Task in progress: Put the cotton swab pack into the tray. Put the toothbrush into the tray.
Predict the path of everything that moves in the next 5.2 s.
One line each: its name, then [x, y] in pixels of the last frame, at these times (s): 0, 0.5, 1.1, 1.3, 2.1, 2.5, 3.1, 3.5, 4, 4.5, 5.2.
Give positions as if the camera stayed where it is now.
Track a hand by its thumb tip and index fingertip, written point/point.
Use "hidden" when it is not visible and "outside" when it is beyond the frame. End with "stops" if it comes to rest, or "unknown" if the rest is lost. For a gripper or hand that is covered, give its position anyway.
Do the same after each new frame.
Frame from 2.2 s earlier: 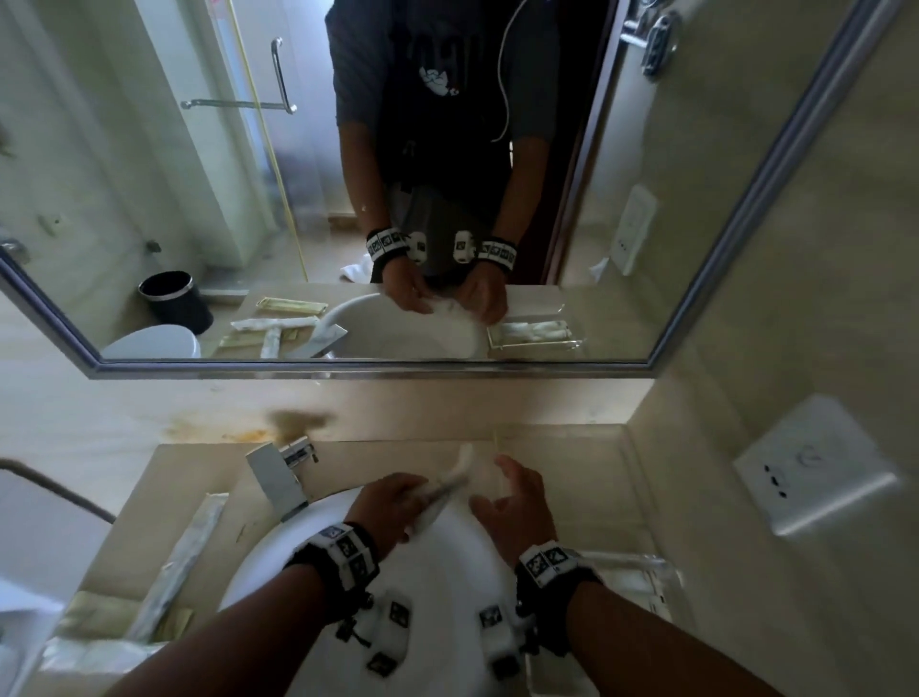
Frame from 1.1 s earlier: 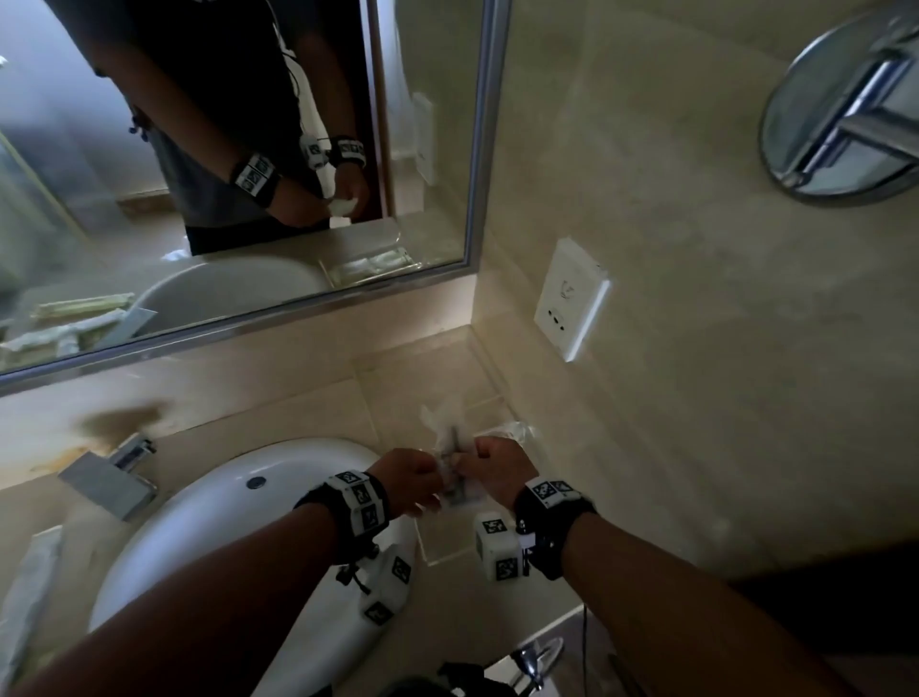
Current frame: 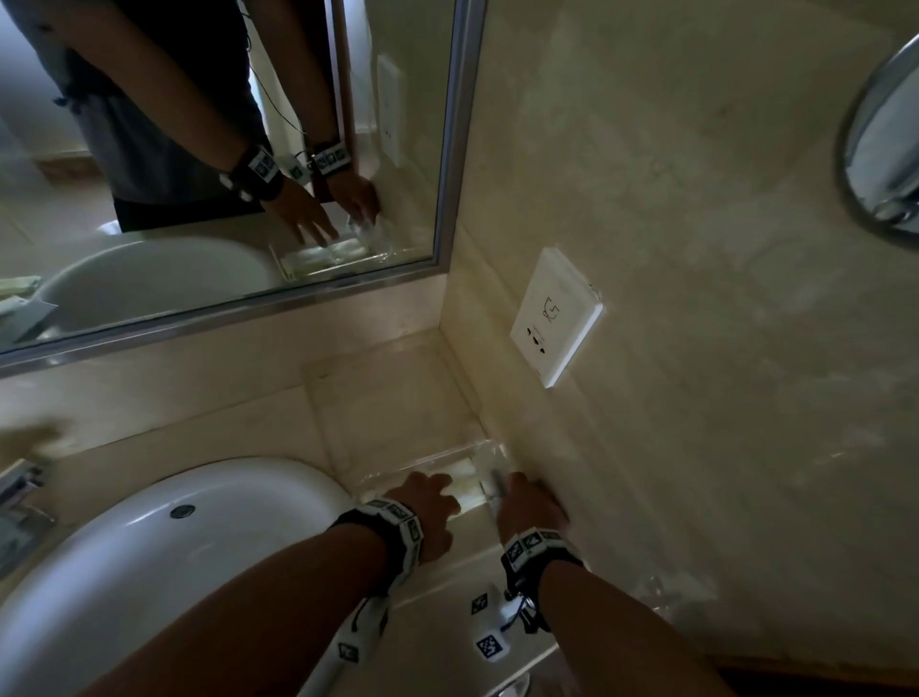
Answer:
small wrapped toothpaste tube: [492, 476] [501, 471] [497, 464] [496, 459] [490, 452] [491, 456] [493, 472] [493, 472] [493, 472] hidden hidden
left hand: [447, 535]/[453, 501] [435, 554]/[452, 505] [431, 556]/[445, 507] [431, 553]/[444, 506] [429, 556]/[445, 504] [431, 547]/[444, 501] [411, 546]/[419, 495] [373, 535]/[372, 486] [287, 544]/[278, 493] outside outside
right hand: [494, 483]/[510, 487] [493, 532]/[501, 479] [467, 527]/[489, 476] [476, 516]/[496, 465] [470, 520]/[478, 458] [476, 515]/[471, 459] [467, 537]/[474, 478] [472, 542]/[477, 512] [420, 511]/[419, 492] [170, 597]/[171, 584] outside

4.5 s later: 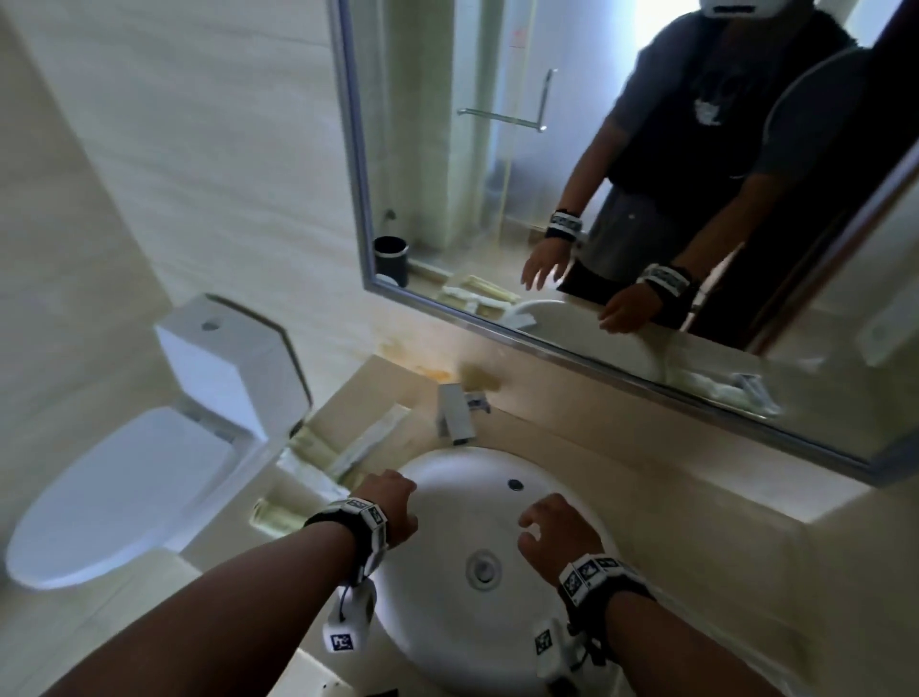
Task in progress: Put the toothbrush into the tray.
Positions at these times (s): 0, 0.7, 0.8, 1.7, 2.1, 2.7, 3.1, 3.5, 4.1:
long white toothbrush packet: [312, 477] [312, 477] [312, 477] [308, 473] [328, 436] [344, 439] stops
long pale yellow packet: [283, 519] [283, 519] [283, 519] [283, 519] [297, 511] [311, 486] [322, 464] [327, 471] [316, 474]
long pale yellow packet: [322, 454] [322, 454] [322, 454] [322, 454] [322, 454] [322, 454] [322, 454] [336, 479] [326, 490]
left hand: [417, 517]/[414, 482] [275, 505]/[278, 476] [270, 509]/[276, 480] [277, 512]/[292, 499] [278, 507]/[296, 496] [286, 494]/[306, 486] [304, 462]/[318, 457] [305, 471]/[323, 455] [283, 502]/[281, 494]
right hand: [523, 534]/[520, 525] [396, 498]/[394, 496] [383, 499]/[378, 503] [333, 491]/[340, 482] [352, 462]/[361, 469] [366, 468]/[372, 469] [360, 469]/[370, 476] [358, 463]/[366, 479] [365, 467]/[370, 479]

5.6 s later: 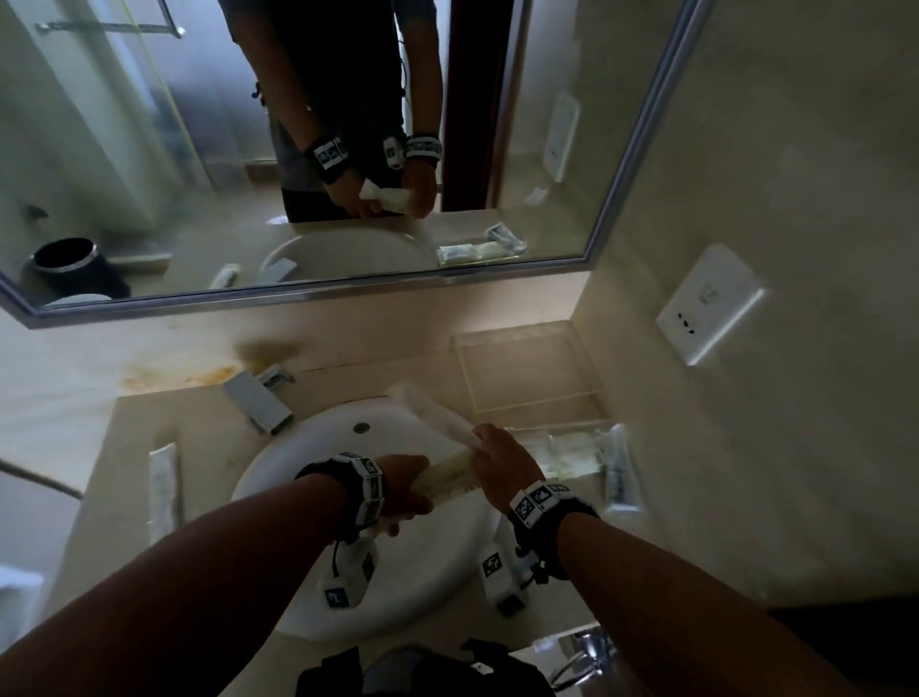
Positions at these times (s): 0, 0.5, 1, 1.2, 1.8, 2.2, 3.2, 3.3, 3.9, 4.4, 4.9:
long white toothbrush packet: [438, 417] [470, 404] [496, 413] [506, 426] [548, 438] [552, 447] [564, 460] [566, 464] [558, 442] [577, 453] [567, 461]
long pale yellow packet: [447, 480] [487, 465] [510, 466] [524, 471] [561, 482] [572, 487] stops
long pale yellow packet: [447, 470] [484, 456] [506, 459] [518, 463] [552, 476] [562, 483] [564, 489] [565, 490] [560, 485] [559, 480] [566, 486]
left hand: [433, 501]/[428, 489] [470, 494]/[465, 476] [476, 494]/[470, 470] [490, 493]/[488, 470] [525, 508]/[513, 476] [533, 511]/[525, 488] [527, 510]/[521, 496] [525, 510]/[518, 497] [527, 494]/[524, 492] [520, 473]/[517, 471] [540, 508]/[536, 477]
right hand: [472, 449]/[469, 434] [503, 439]/[494, 428] [527, 447]/[525, 453] [540, 457]/[532, 454] [580, 469]/[578, 476] [591, 474]/[586, 473] [598, 488]/[590, 482] [598, 490]/[596, 491] [587, 475]/[584, 476] [592, 469]/[598, 479] [599, 469]/[593, 475]

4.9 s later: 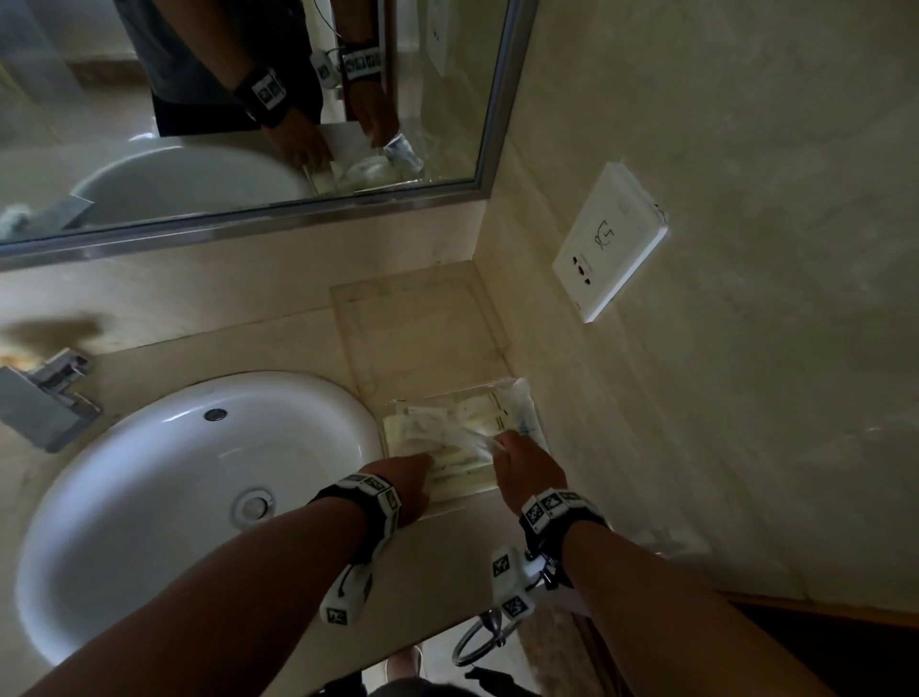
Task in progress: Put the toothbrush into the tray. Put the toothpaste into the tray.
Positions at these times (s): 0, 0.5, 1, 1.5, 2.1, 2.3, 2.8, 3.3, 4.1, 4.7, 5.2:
long white toothbrush packet: [459, 435] [453, 442] [454, 461] [456, 464] [454, 457] stops
left hand: [429, 492]/[429, 453] [413, 476]/[406, 482] [421, 449]/[431, 421] [404, 453]/[418, 427] [407, 462]/[430, 423] [408, 466]/[431, 425] [391, 469]/[425, 426] [390, 469]/[417, 425] outside/[25, 541] outside outside
right hand: [495, 442]/[491, 447] [495, 445]/[490, 449] [497, 462]/[483, 456] [488, 465]/[482, 450] [487, 466]/[479, 438] [495, 479]/[485, 442] [492, 479]/[481, 443] [484, 478]/[484, 438] [119, 497]/[109, 472] outside outside

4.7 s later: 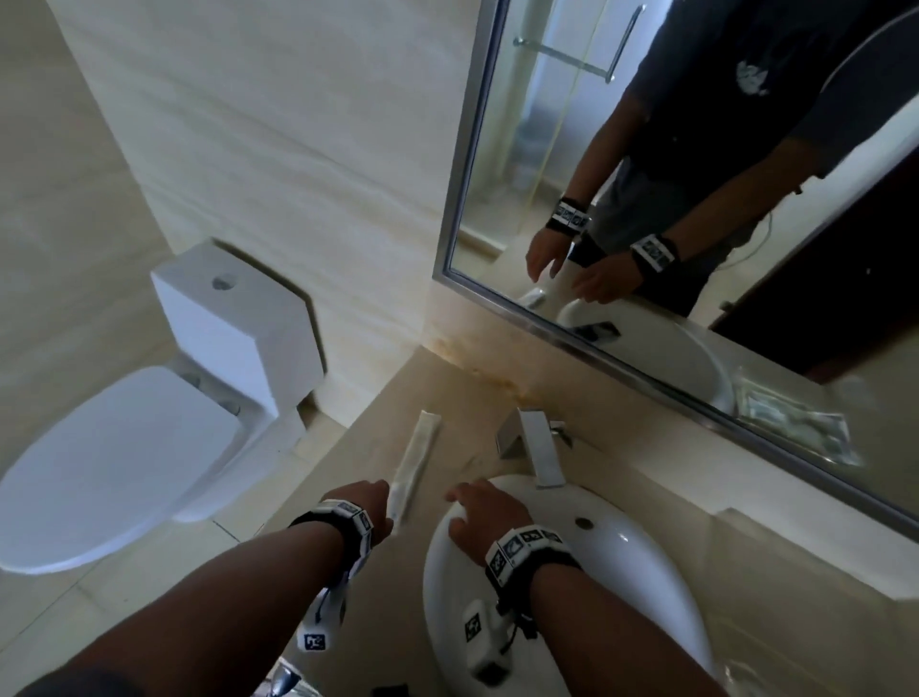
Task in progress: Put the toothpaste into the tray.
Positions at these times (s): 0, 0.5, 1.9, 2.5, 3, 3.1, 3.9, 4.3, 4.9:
long white toothbrush packet: [411, 467] [415, 455] [596, 612] outside outside outside outside outside outside
left hand: [390, 512]/[379, 493] [405, 508]/[397, 477] [563, 602]/[540, 594] outside outside outside outside outside outside
right hand: [454, 516]/[446, 495] [450, 500]/[445, 481] [628, 602]/[625, 603] outside outside outside outside outside outside

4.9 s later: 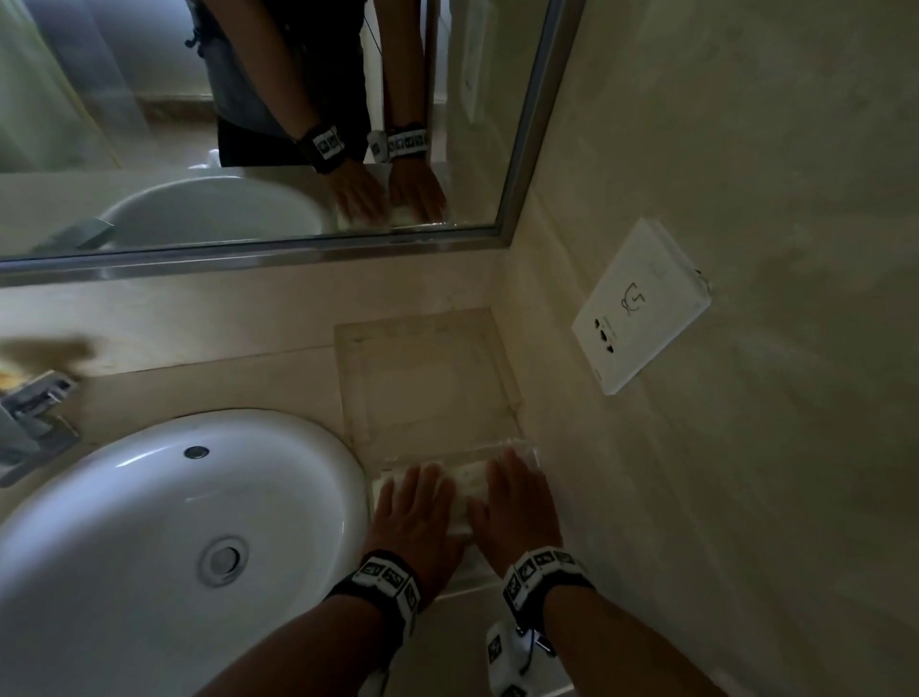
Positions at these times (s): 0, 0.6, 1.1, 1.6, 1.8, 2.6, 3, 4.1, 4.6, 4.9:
clear plastic tray: [459, 517] [459, 517] [459, 517] [459, 517] [459, 517] [459, 517] [459, 517] [452, 525] [451, 519] [442, 498]
left hand: [464, 533]/[448, 474] [472, 547]/[460, 486] [467, 542]/[459, 485] [464, 530]/[458, 483] [468, 525]/[459, 479] [461, 530]/[457, 484] [394, 528]/[382, 469] [378, 546]/[364, 536] [378, 547]/[359, 533] [361, 522]/[348, 517]
right hand: [473, 498]/[495, 457] [466, 512]/[463, 478] [465, 513]/[465, 479] [464, 506]/[465, 476] [463, 504]/[466, 475] [463, 505]/[468, 473] [481, 519]/[489, 486] [484, 533]/[499, 500] [489, 530]/[503, 497] [490, 510]/[516, 476]

